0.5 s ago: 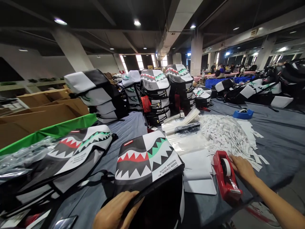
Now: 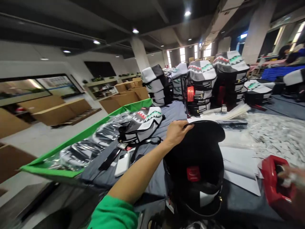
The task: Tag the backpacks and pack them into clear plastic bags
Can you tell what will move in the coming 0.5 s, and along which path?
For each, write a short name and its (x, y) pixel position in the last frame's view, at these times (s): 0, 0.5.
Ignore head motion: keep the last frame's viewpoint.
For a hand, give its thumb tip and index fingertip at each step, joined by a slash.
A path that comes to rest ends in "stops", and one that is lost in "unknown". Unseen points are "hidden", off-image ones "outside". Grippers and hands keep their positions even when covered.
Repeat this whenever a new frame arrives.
black and white shark-mouth backpack: (194, 165) (187, 164)

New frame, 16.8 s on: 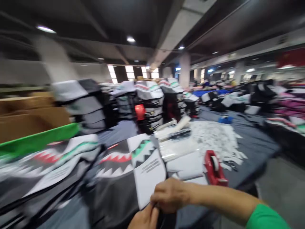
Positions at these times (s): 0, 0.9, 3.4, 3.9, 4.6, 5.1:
black and white shark-mouth backpack: (130, 181) (143, 188) (145, 178) (148, 178) (135, 189) (133, 188)
left hand: (157, 205)/(160, 209) (157, 215)/(157, 219) outside outside outside outside
right hand: (153, 205)/(152, 200) (169, 152)/(170, 155) (167, 226)/(167, 220) (171, 194)/(174, 197) (191, 178)/(195, 174) (190, 184)/(193, 186)

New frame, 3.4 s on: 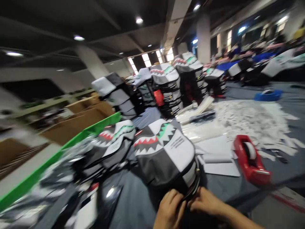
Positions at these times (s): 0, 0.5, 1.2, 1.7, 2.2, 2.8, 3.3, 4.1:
black and white shark-mouth backpack: (166, 158) (169, 158) (158, 166) (155, 165) stops
translucent white wrapping paper sheet: hidden hidden (218, 168) (213, 165) (212, 165) (201, 191) (173, 221) (187, 220)
left hand: (181, 208)/(184, 206) (149, 204)/(153, 198) (183, 203)/(182, 208) (186, 214)/(188, 206) (216, 217)/(212, 200) (201, 220)/(204, 206) (150, 207)/(152, 215) (168, 215)/(171, 209)
right hand: (188, 198)/(188, 193) (190, 173)/(194, 176) (211, 162)/(216, 159) (210, 168)/(214, 169) (211, 164)/(215, 166) (207, 199)/(199, 200) (180, 208)/(166, 212) (189, 206)/(186, 197)

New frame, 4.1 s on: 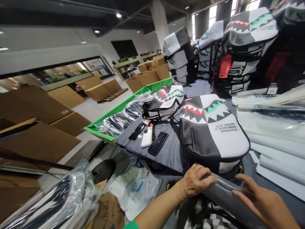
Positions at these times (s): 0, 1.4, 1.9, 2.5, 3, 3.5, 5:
black and white shark-mouth backpack: (213, 134) (213, 134) (213, 134) (219, 132) (216, 134) (213, 133) (210, 133)
translucent white wrapping paper sheet: (229, 196) (217, 185) (223, 172) (236, 144) (227, 151) (223, 162) (221, 169)
left hand: (211, 178)/(215, 177) (218, 187)/(207, 182) (206, 173)/(207, 161) (216, 150)/(210, 143) (206, 155)/(202, 152) (201, 165)/(200, 166) (211, 176)/(209, 178)

